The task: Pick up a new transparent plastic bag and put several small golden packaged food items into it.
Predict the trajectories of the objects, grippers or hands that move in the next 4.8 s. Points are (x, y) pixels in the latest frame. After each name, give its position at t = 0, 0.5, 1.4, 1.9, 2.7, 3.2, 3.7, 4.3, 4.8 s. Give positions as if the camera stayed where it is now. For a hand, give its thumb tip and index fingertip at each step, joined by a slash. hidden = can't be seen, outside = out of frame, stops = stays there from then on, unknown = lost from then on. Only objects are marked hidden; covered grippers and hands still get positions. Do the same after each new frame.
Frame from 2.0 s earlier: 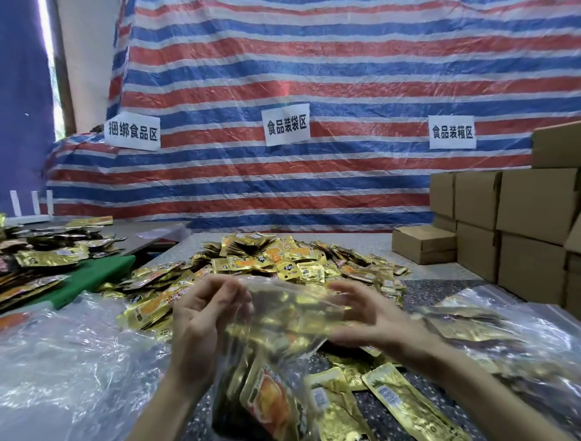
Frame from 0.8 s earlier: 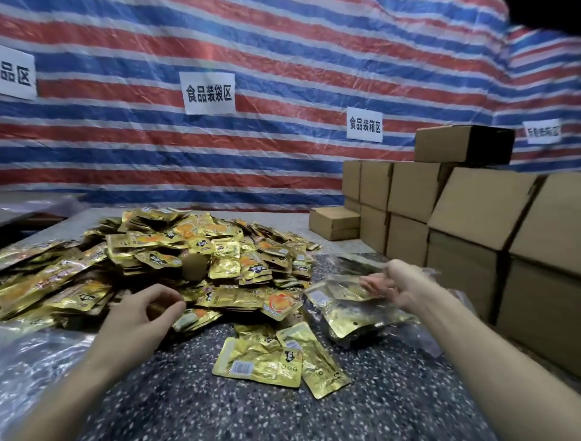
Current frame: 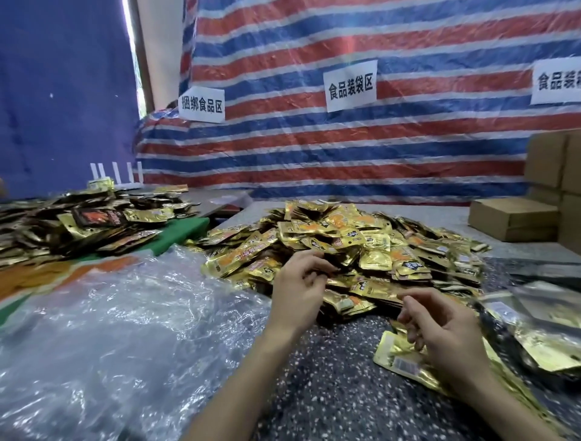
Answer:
clear zip plastic bag: hidden hidden (275, 312) (318, 323) (339, 317) (331, 314) (324, 330) (328, 336) (333, 323)
bundle of gold and orange snack packets: (377, 289) (377, 289) (377, 289) (377, 289) (377, 289) (406, 295) (410, 237) (371, 296) (326, 349)
left hand: (320, 273)/(333, 270) (281, 302)/(300, 302) (352, 285)/(360, 272) (399, 307)/(387, 316) (337, 278)/(332, 305) (333, 272)/(332, 298) (337, 275)/(333, 306) (344, 268)/(346, 300) (327, 251)/(335, 282)
right hand: (404, 302)/(396, 299) (404, 307)/(397, 304) (413, 286)/(395, 309) (392, 327)/(391, 334) (435, 279)/(436, 312) (398, 303)/(395, 274) (437, 224)/(451, 216) (378, 256)/(377, 269) (381, 289)/(386, 291)

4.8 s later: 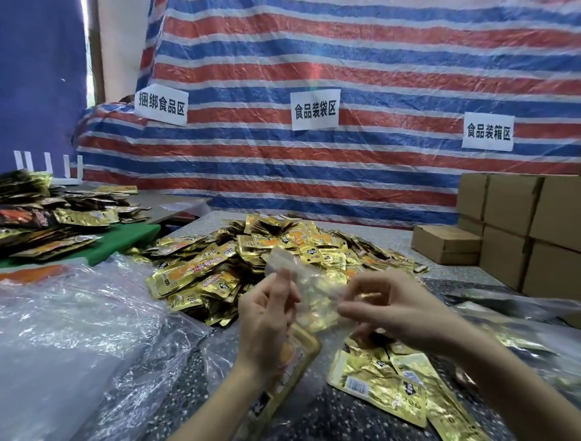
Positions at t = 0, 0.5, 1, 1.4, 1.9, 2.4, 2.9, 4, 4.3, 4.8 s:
clear zip plastic bag: (292, 346) (312, 333) (324, 324) (341, 316) (344, 318) (340, 316) (343, 330) (357, 334) (363, 331) (377, 356)
bundle of gold and orange snack packets: (283, 373) (316, 362) (334, 365) (361, 359) (367, 359) (369, 357) (382, 366) (396, 351) (400, 350) (405, 389)
bundle of gold snack packets: hidden hidden hidden hidden (261, 204) (348, 188) (317, 299) (363, 387) (369, 391) (361, 420)
left hand: (290, 271)/(296, 303) (289, 270)/(304, 278) (267, 261)/(284, 268) (256, 272)/(254, 256) (245, 192)/(253, 188) (320, 168)/(331, 166) (326, 260)/(327, 259) (301, 246)/(302, 258) (305, 250)/(307, 263) (333, 260)/(328, 274)
right hand: (341, 310)/(344, 312) (355, 265)/(347, 266) (381, 299)/(365, 288) (396, 295)/(381, 285) (397, 290)/(381, 279) (391, 292)/(381, 285) (400, 285)/(382, 284) (437, 266)/(416, 275) (447, 259)/(426, 274) (349, 261)/(341, 264)

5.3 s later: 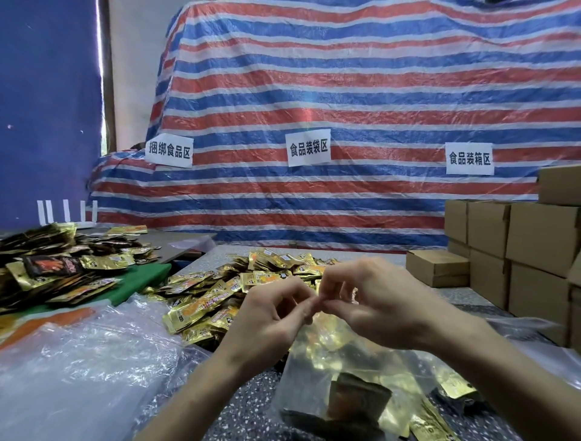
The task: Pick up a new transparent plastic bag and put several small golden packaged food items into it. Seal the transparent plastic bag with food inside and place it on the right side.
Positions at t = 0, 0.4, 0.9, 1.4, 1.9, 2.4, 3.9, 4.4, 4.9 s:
clear zip plastic bag: (343, 371) (338, 371) (331, 363) (327, 360) (319, 357) (343, 333) (455, 330) stops
bundle of gold and orange snack packets: (357, 400) (348, 390) (345, 386) (341, 386) (337, 382) (363, 354) hidden hidden hidden
bundle of gold snack packets: (329, 426) (324, 427) (323, 427) (321, 426) (318, 422) (349, 392) hidden hidden hidden
clear zip plastic bag: hidden hidden hidden hidden hidden hidden (60, 398) (64, 405) (269, 347)
left hand: (321, 300)/(322, 311) (312, 293)/(314, 302) (297, 287)/(302, 298) (283, 285)/(292, 295) (282, 280)/(290, 288) (324, 276)/(327, 264) (184, 397)/(164, 414) (117, 380)/(122, 389) (301, 374)/(308, 362)
right hand: (314, 300)/(316, 300) (306, 297)/(314, 301) (343, 301)/(348, 308) (376, 310)/(379, 318) (390, 317)/(401, 325) (387, 298)/(383, 302) (319, 396)/(314, 387) (326, 391)/(316, 386) (355, 346)/(345, 377)

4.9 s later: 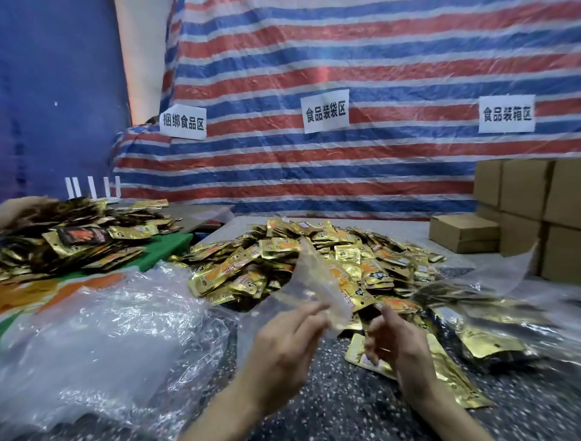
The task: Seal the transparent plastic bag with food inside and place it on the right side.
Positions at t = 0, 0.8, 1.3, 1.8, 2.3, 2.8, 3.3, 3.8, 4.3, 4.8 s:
clear zip plastic bag: (290, 305) (291, 360) (293, 360) (297, 344) (289, 340) (272, 357) (272, 350) (309, 348) (302, 354) (357, 348)
bundle of gold and orange snack packets: (291, 302) (291, 302) (291, 302) (291, 302) (291, 302) (290, 301) (310, 260) (331, 295) (359, 315) (351, 371)
left hand: (323, 332)/(330, 320) (340, 356)/(335, 373) (323, 357)/(319, 366) (290, 317)/(287, 324) (263, 322)/(290, 310) (254, 334)/(251, 312) (276, 344)/(277, 305) (326, 349)/(320, 318) (298, 311)/(320, 299) (327, 285)/(335, 253)
right hand: (378, 305)/(368, 336) (343, 362)/(346, 365) (349, 356)/(357, 350) (363, 329)/(348, 334) (346, 334)/(335, 345) (293, 314)/(304, 297) (326, 257)/(330, 263) (356, 284)/(338, 297) (371, 288)/(374, 290) (366, 308)/(364, 279)

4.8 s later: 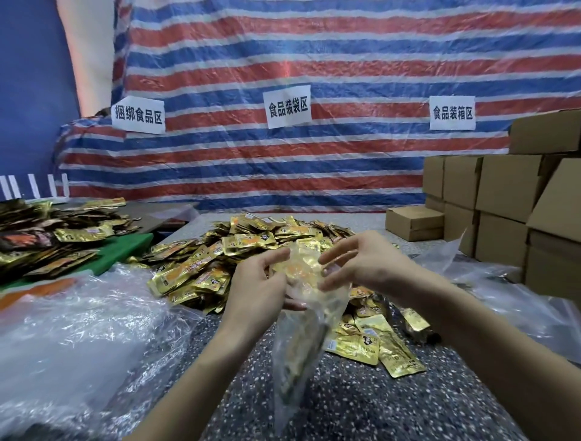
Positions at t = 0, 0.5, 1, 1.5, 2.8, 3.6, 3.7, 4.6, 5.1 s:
clear zip plastic bag: (307, 332) (329, 310) (326, 305) (323, 304) (314, 328) (319, 313) (323, 317) (296, 305) (291, 307)
bundle of gold and orange snack packets: (302, 353) (325, 328) (320, 325) (318, 323) (315, 348) (323, 346) (326, 349) (301, 345) (301, 346)
bundle of gold snack packets: hidden hidden hidden (262, 244) (293, 238) (326, 318) (328, 318) (307, 309) (306, 310)
left hand: (281, 276)/(289, 246) (249, 244)/(257, 240) (245, 284)/(249, 259) (255, 229)/(258, 233) (293, 214)/(283, 232) (258, 285)/(286, 281) (253, 281)/(299, 275) (256, 260)/(259, 239) (239, 257)/(243, 255)
right hand: (316, 294)/(316, 268) (343, 249)/(339, 244) (341, 255)/(328, 257) (327, 270)/(318, 253) (295, 297)/(300, 240) (348, 270)/(328, 272) (333, 260)/(326, 276) (376, 267)/(367, 253) (343, 259)/(339, 265)

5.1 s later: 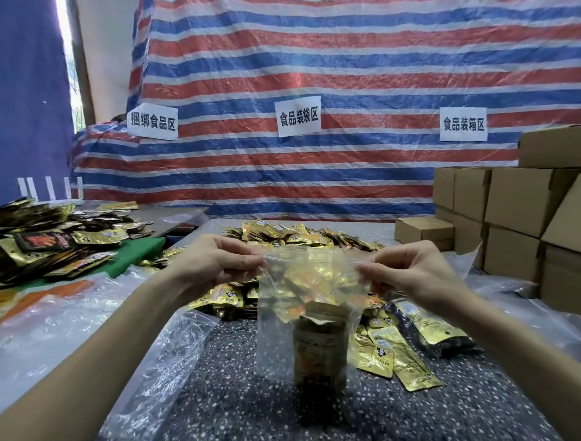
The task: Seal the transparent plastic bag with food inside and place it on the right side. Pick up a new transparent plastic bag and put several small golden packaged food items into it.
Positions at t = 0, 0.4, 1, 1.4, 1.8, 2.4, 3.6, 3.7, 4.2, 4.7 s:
clear zip plastic bag: (310, 316) (315, 304) (327, 342) (327, 342) (326, 335) (335, 332) (371, 268) (395, 234) (440, 279) (440, 276)
bundle of gold and orange snack packets: (320, 356) (325, 341) (342, 374) (339, 377) (339, 378) (340, 377) (356, 278) (372, 248) hidden hidden
bundle of gold snack packets: (325, 320) (333, 304) (348, 327) (346, 332) (347, 332) (345, 331) (366, 261) (384, 239) hidden hidden
left hand: (258, 265)/(262, 263) (261, 247)/(264, 247) (302, 259)/(299, 259) (299, 264)/(297, 261) (295, 263)/(292, 261) (283, 257)/(280, 257) (323, 252)/(317, 237) (327, 258)/(325, 244) (360, 285)/(363, 279) (321, 312)/(325, 306)
right hand: (363, 271)/(358, 276) (377, 249)/(374, 257) (296, 262)/(297, 255) (296, 260)/(299, 265) (318, 267)/(322, 272) (380, 278)/(386, 286) (381, 249)/(381, 256) (411, 223)/(407, 223) (436, 280)/(446, 295) (335, 293)/(334, 304)

